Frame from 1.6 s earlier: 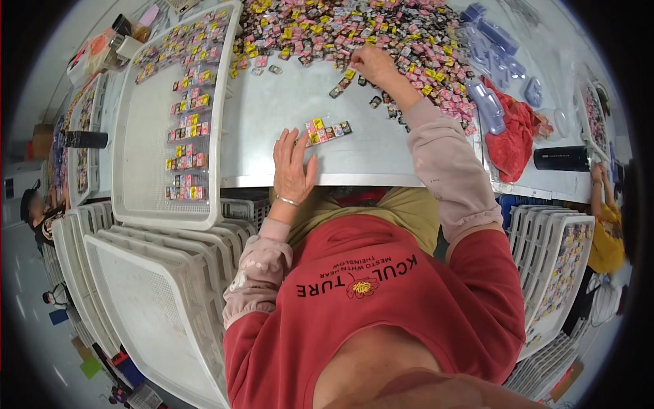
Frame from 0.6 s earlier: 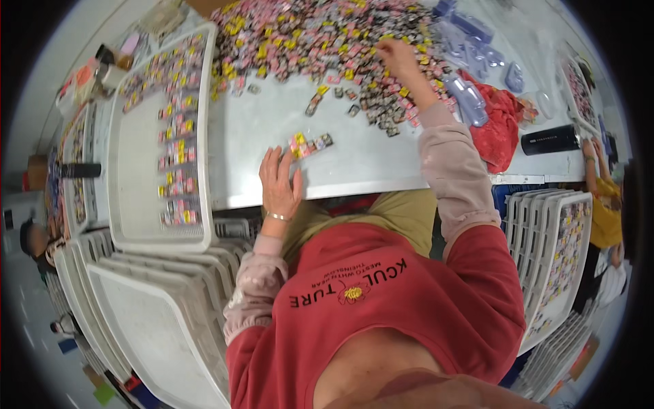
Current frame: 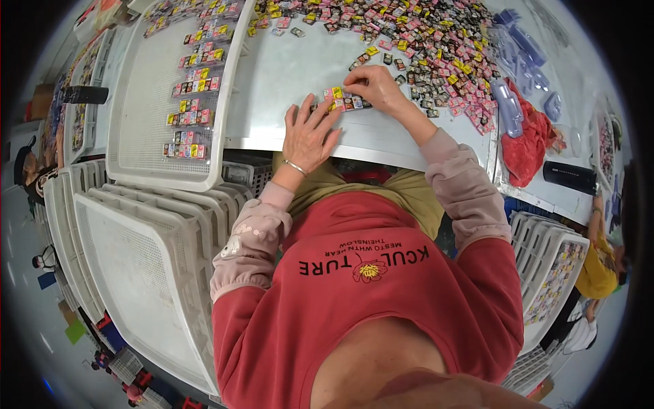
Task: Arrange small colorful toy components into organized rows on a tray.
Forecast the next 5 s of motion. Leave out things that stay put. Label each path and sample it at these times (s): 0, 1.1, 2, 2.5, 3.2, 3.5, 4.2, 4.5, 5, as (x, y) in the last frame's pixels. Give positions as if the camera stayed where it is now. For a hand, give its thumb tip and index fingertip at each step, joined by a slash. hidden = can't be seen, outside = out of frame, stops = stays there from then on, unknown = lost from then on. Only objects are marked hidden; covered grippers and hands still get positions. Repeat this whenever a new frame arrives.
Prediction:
clear blister pack of colorful pieces: (342, 101) (340, 105) (342, 85) (291, 29) (150, 38) (157, 31) (155, 25) stops
small pale pink toy piece: (345, 90) (346, 93) (351, 75) (300, 17) hidden hidden hidden hidden hidden
left hand: (335, 131)/(339, 109) (301, 106)/(300, 89) (307, 78)/(321, 76) (255, 31)/(273, 23) (136, 49)/(139, 50) (145, 37)/(145, 43) (136, 20)/(128, 22) outside (325, 16)/(332, 14)
right hand: (347, 89)/(348, 85) (379, 111)/(377, 79) (358, 102)/(362, 59) (341, 48)/(344, 27) (326, 94)/(320, 74) (329, 100)/(321, 79) (318, 102)/(312, 80) (398, 63)/(400, 48) (505, 118)/(504, 118)

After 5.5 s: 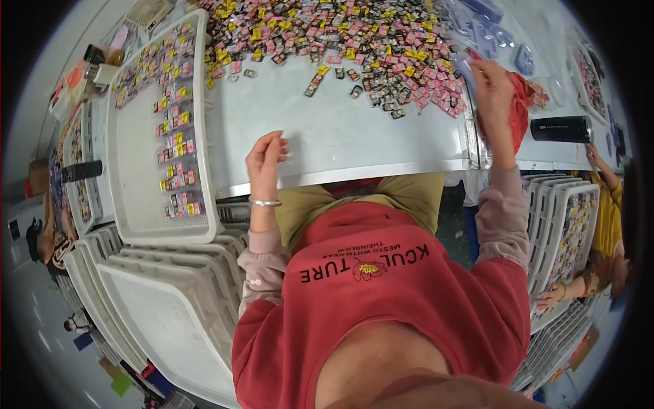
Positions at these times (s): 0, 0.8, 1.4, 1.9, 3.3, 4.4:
clear plastic blister shell: (468, 74) (324, 133) (312, 137) (312, 139) (327, 123) (323, 126)
small black toy piece: (310, 91) (312, 92) (310, 122) (303, 141) (302, 131) (299, 130)
small yellow toy piece: (323, 71) (323, 71) (323, 71) (323, 71) (329, 71) (307, 131)
left hand: (275, 137)/(279, 131) (296, 151)/(293, 140) (301, 149)/(297, 138) (305, 148)/(304, 142) (305, 152)/(308, 136) (306, 154)/(309, 134)
right hand: (469, 72)/(467, 67) (314, 98)/(313, 84) (316, 127)/(308, 115) (314, 129)/(301, 126) (328, 71)/(326, 64) (317, 129)/(315, 128)

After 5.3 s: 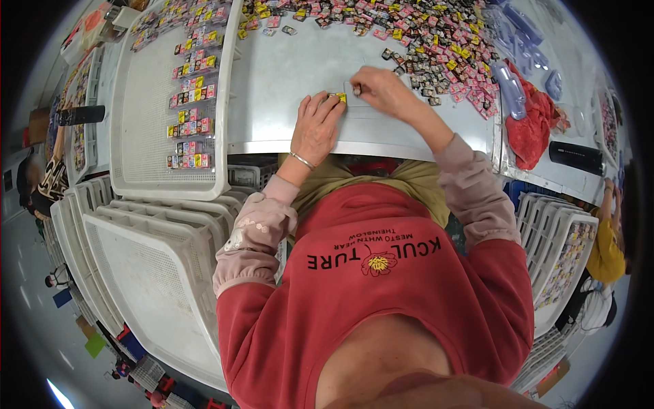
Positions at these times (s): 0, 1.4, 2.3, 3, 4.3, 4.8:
small dark brown toy piece: (357, 89) (347, 101) (345, 99) (344, 99) hidden hidden
small blue-gray toy piece: hidden hidden (380, 11) (359, 98) (347, 100) (348, 100)
right hand: (364, 88)/(355, 78) (386, 15)/(380, 7) (380, 14)/(380, 3) (364, 102)/(359, 91) (356, 104)/(353, 100) (441, 57)/(442, 51)

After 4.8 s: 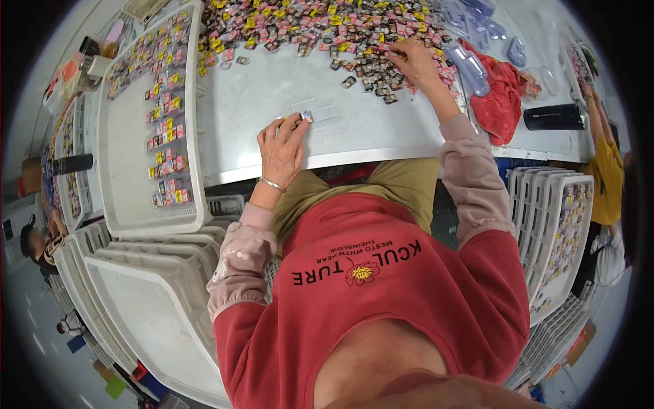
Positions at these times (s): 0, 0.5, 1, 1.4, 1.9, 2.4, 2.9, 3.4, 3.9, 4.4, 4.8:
small pink toy piece: (385, 48) (358, 60) (335, 89) (316, 114) (316, 114) (316, 114) (317, 114) (318, 114) hidden hidden hidden
small black and pink toy piece: hidden hidden hidden hidden (348, 62) (365, 74) (357, 105) (343, 99) (329, 108) (330, 110) (327, 114)
left hand: (298, 141)/(307, 120) (301, 140)/(308, 120) (301, 140)/(307, 122) (299, 141)/(304, 122) (254, 137)/(250, 120) (253, 143)/(254, 131) (281, 138)/(275, 122) (313, 129)/(304, 109) (320, 132)/(317, 116) (320, 131)/(321, 119) (322, 132)/(323, 117)
right hand: (392, 53)/(392, 47) (361, 70)/(357, 61) (324, 126)/(312, 118) (349, 96)/(341, 81) (350, 63)/(346, 54) (366, 82)/(365, 72) (355, 102)/(353, 97) (344, 110)/(337, 92) (334, 115)/(326, 102) (334, 107)/(328, 101) (332, 111)/(325, 106)

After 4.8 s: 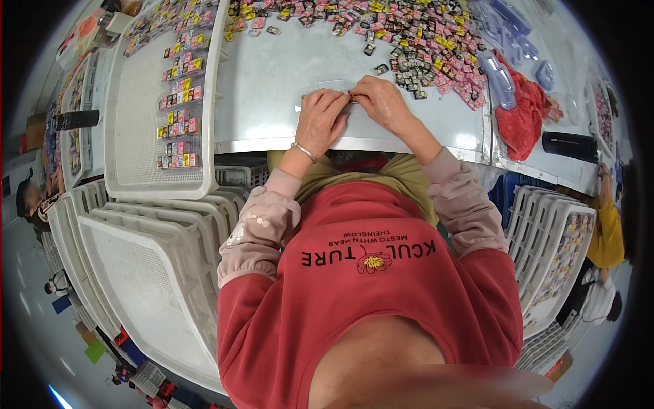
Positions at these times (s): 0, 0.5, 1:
right hand: (358, 96)/(353, 89) (397, 51)/(392, 44) (388, 46)/(388, 31)

